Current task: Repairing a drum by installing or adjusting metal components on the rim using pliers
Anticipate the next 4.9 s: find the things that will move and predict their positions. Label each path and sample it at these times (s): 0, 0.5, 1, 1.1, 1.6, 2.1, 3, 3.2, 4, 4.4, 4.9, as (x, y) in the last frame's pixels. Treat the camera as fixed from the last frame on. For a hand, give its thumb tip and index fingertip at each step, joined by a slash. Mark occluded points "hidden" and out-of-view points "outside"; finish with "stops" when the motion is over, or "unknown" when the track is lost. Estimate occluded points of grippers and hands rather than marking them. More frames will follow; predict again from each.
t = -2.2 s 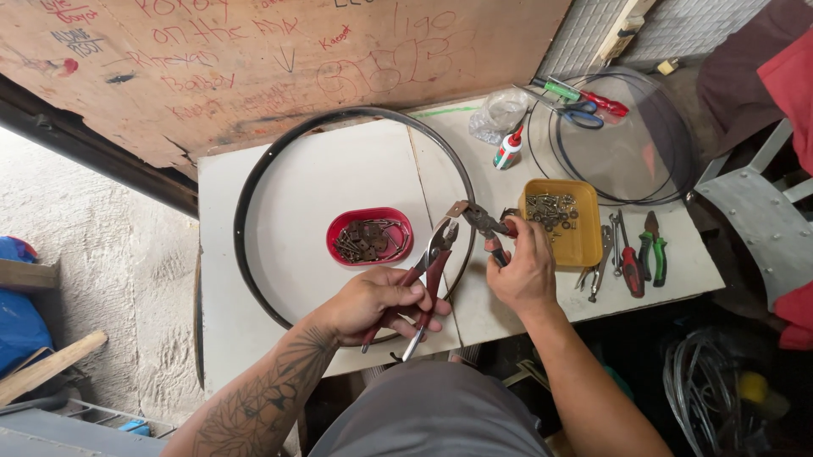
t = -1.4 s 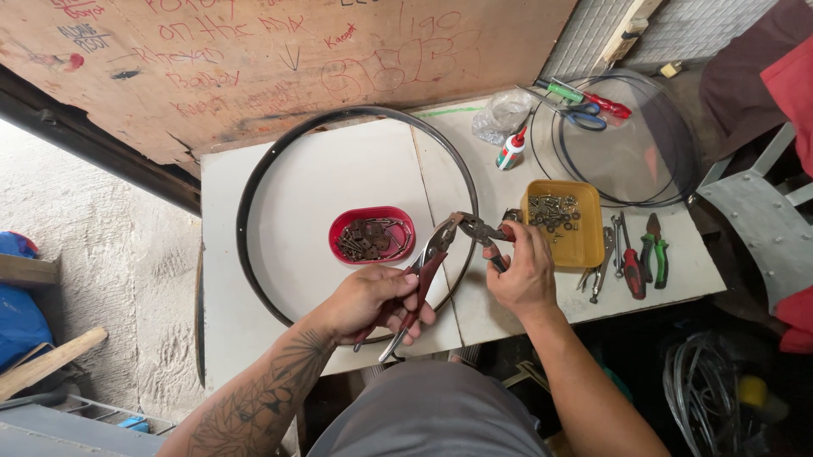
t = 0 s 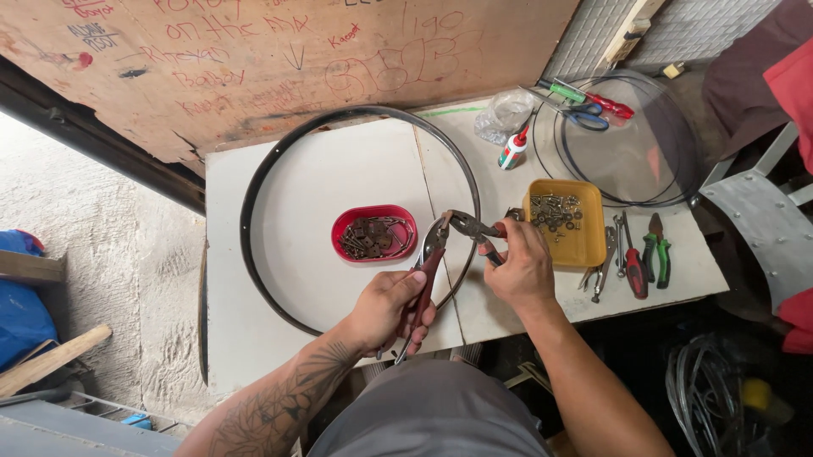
maroon-handled slip-joint pliers: (424, 269) (431, 262) (381, 285) (380, 285) (374, 280) (376, 279) (376, 279) (376, 279) (376, 279) (375, 283) (395, 274)
red and black combination pliers: (486, 237) (487, 241) (508, 258) (508, 255) (503, 266) (492, 271) (456, 273) (458, 273) (460, 271) (487, 245) (504, 234)
small rusty metal clip: (448, 213) (457, 206) (513, 212) (513, 212) hidden hidden hidden hidden hidden hidden hidden
small rusty metal clip: hidden hidden hidden hidden hidden hidden (411, 240) (416, 240) (421, 239) (454, 209) (469, 204)
left hand: (424, 272)/(419, 300) (417, 276)/(416, 287) (367, 305)/(368, 306) (367, 307)/(367, 303) (372, 292)/(367, 293) (384, 244)/(379, 241) (407, 249)/(411, 223) (410, 250)/(415, 225) (412, 259)/(420, 221) (371, 316)/(363, 276) (391, 297)/(383, 306)
right hand: (495, 244)/(497, 227) (487, 265)/(504, 239) (508, 282)/(497, 258) (509, 276)/(494, 252) (507, 292)/(494, 267) (497, 305)/(485, 279) (481, 314)/(451, 295) (483, 315)/(456, 298) (483, 306)/(470, 294) (492, 280)/(505, 235) (501, 266)/(519, 230)

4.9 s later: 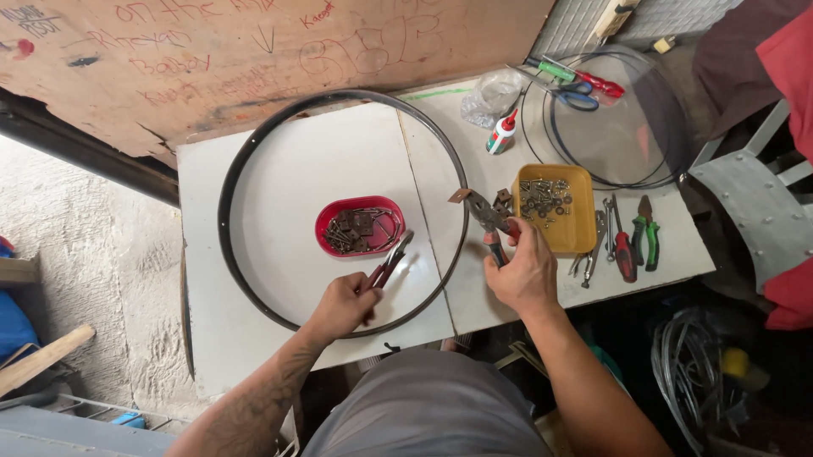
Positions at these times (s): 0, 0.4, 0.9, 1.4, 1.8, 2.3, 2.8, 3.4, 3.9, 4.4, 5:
maroon-handled slip-joint pliers: (384, 270) (413, 265) (415, 262) (411, 268) (412, 269) (419, 266) (396, 266) (358, 285) (422, 307) (359, 277) (364, 277)
red and black combination pliers: (495, 226) (497, 226) (492, 232) (489, 233) (484, 231) (480, 232) (478, 249) (496, 253) (558, 323) (451, 263) (440, 270)
left hand: (381, 294)/(373, 304) (405, 311)/(428, 298) (403, 301)/(420, 300) (403, 274)/(394, 310) (407, 272)/(398, 303) (417, 274)/(419, 299) (385, 293)/(407, 290) (348, 314)/(353, 302) (413, 317)/(428, 300) (354, 292)/(357, 284) (365, 231)/(362, 219)
right hand: (493, 258)/(510, 222) (496, 247)/(510, 220) (499, 250)/(508, 224) (499, 252)/(503, 227) (496, 251)/(497, 225) (485, 248)/(495, 229) (478, 278)/(489, 268) (492, 272)/(479, 253) (555, 339)/(540, 325) (458, 294)/(444, 280) (445, 299)/(435, 288)

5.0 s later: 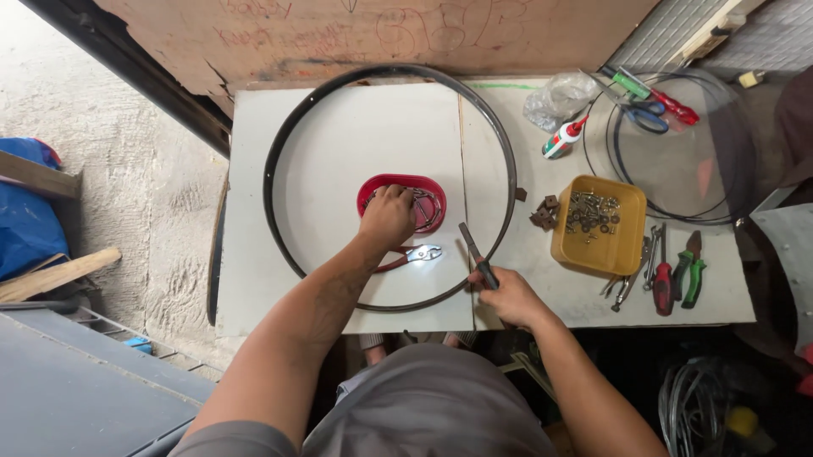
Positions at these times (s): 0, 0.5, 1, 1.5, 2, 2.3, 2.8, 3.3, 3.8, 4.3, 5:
maroon-handled slip-joint pliers: (404, 256) (404, 256) (404, 256) (404, 256) (404, 256) (404, 256) (404, 256) (401, 256) (454, 240) (471, 245) (466, 254)
red and black combination pliers: (481, 265) (492, 270) (501, 249) (488, 249) (483, 249) (481, 250) (497, 244) (535, 226) (546, 223) (540, 228) (536, 233)
small rusty metal clip: hidden hidden (454, 207) (453, 217) (452, 220) (452, 220) (474, 203) (531, 177) (509, 188) (510, 197) (505, 202)
left hand: (411, 211)/(410, 199) (406, 205)/(410, 205) (450, 212)/(445, 204) (450, 221)/(450, 220) (451, 219)/(446, 226) (448, 220)/(444, 227) (417, 248)/(403, 239) (390, 273)/(384, 258) (438, 284)/(452, 281) (434, 297)/(466, 292) (455, 264)/(445, 286)
right hand: (481, 295)/(472, 282) (493, 304)/(484, 286) (502, 281)/(498, 250) (496, 278)/(488, 253) (492, 282)/(483, 252) (484, 282)/(478, 254) (495, 274)/(511, 251) (526, 250)/(531, 233) (554, 247)/(566, 221) (555, 250)/(562, 224) (551, 252)/(553, 227)

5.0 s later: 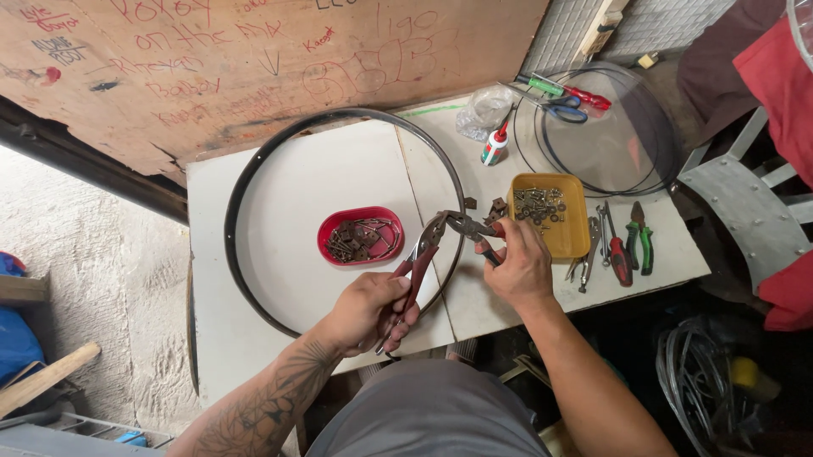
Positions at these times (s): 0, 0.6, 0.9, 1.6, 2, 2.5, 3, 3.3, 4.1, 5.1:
maroon-handled slip-joint pliers: (413, 269) (422, 266) (420, 266) (372, 282) (376, 276) stops
red and black combination pliers: (483, 236) (481, 238) (481, 243) (488, 254) (491, 265) (482, 268) (465, 270) (449, 251) (446, 252) (455, 250)
small rusty metal clip: (445, 215) (445, 211) (449, 211) (496, 203) hidden hidden hidden hidden hidden hidden
small rusty metal clip: hidden hidden hidden hidden hidden hidden (380, 221) (408, 215) (412, 225) (420, 223)
left hand: (409, 281)/(403, 304) (421, 277)/(411, 299) (411, 285)/(412, 295) (365, 302)/(365, 296) (372, 273)/(368, 273) (364, 242)/(363, 242) (378, 225)/(374, 223) (401, 222)/(397, 216) (407, 231)/(405, 225) (405, 247)/(394, 238)
right hand: (501, 250)/(495, 227) (487, 245)/(493, 233) (491, 271)/(502, 248) (488, 271)/(475, 249) (497, 297)/(482, 276) (489, 303)/(471, 278) (474, 305)/(459, 282) (458, 287)/(451, 254) (461, 284)/(449, 257) (466, 284)/(472, 251)

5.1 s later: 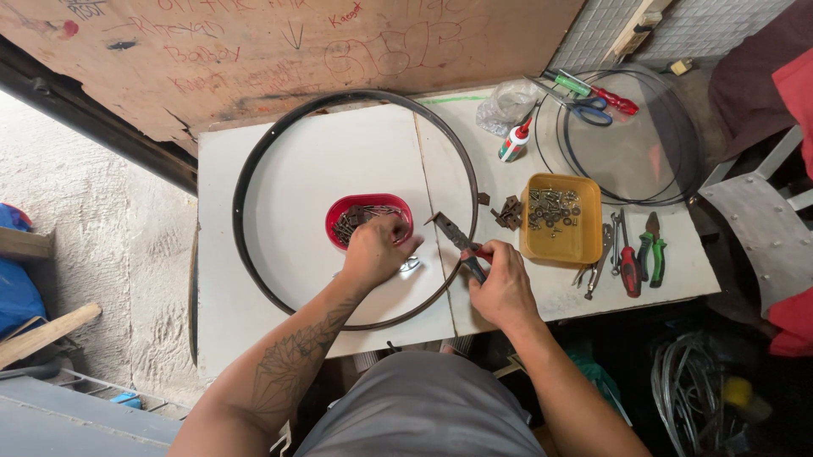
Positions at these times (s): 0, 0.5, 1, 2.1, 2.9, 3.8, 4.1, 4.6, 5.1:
maroon-handled slip-joint pliers: (395, 269) (380, 271) (413, 253) (430, 256) (420, 267) (422, 263) (424, 261) (433, 256) (380, 270)
red and black combination pliers: (466, 249) (486, 238) (507, 230) (501, 232) (493, 239) (490, 238) (490, 236) (490, 235) (508, 258)
small rusty metal clip: (433, 218) (458, 205) (476, 201) (466, 208) (457, 218) (458, 214) (458, 211) (462, 206) (509, 203)
left hand: (417, 241)/(405, 230) (366, 296)/(360, 278) (412, 288)/(415, 290) (408, 303)/(423, 302) (420, 287)/(407, 312) (421, 278)/(405, 300) (426, 277)/(412, 298) (433, 275)/(423, 296) (375, 289)/(367, 293)
right hand: (474, 284)/(484, 251) (486, 270)/(495, 237) (507, 250)/(521, 223) (514, 248)/(515, 225) (512, 248)/(508, 228) (504, 249)/(503, 229) (496, 243)/(500, 229) (494, 243)/(502, 232) (496, 280)/(493, 267)

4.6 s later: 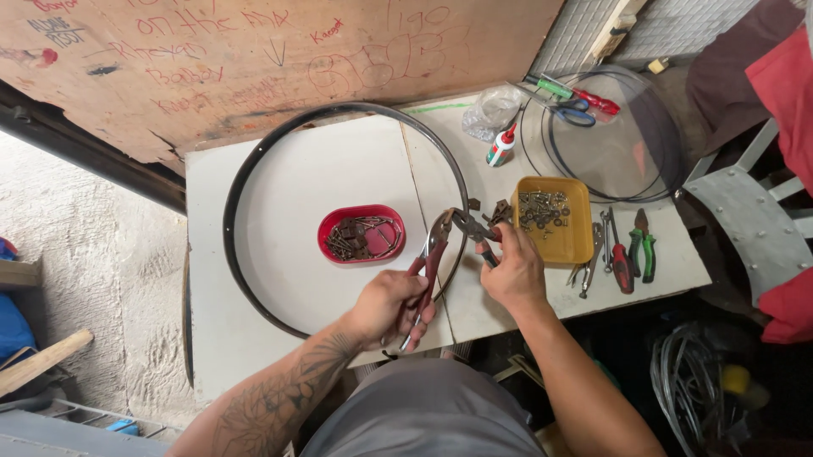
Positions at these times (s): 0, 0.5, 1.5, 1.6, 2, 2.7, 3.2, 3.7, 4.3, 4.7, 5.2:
maroon-handled slip-joint pliers: (426, 264) (375, 278) (371, 284) (371, 284) (371, 284) (371, 284) (371, 284) (371, 284) (371, 284) (375, 282) (379, 280)
red and black combination pliers: (483, 237) (502, 259) (499, 267) (500, 270) (503, 281) (447, 255) (444, 251) (441, 251) (443, 252) (463, 244) (474, 243)
small rusty metal clip: (453, 211) (500, 204) hidden hidden hidden hidden hidden hidden hidden hidden hidden
small rusty metal clip: hidden hidden hidden hidden hidden (369, 217) (389, 217) (396, 221) (406, 226) (437, 209) (458, 200)
left hand: (428, 280)/(419, 303) (371, 297)/(363, 301) (346, 242)/(340, 240) (343, 232)/(338, 233) (354, 228)/(346, 227) (376, 223)/(362, 212) (388, 218)/(388, 211) (392, 223)/(383, 223) (403, 231)/(398, 231) (380, 296)/(367, 283) (384, 279)/(383, 265)
right hand: (487, 246)/(495, 234) (492, 282)/(488, 269) (506, 297)/(486, 270) (507, 305)/(487, 276) (512, 315)/(489, 287) (456, 292)/(445, 260) (454, 289)/(443, 253) (455, 290)/(446, 254) (456, 287)/(448, 261) (464, 273)/(463, 271) (476, 269)/(463, 262)

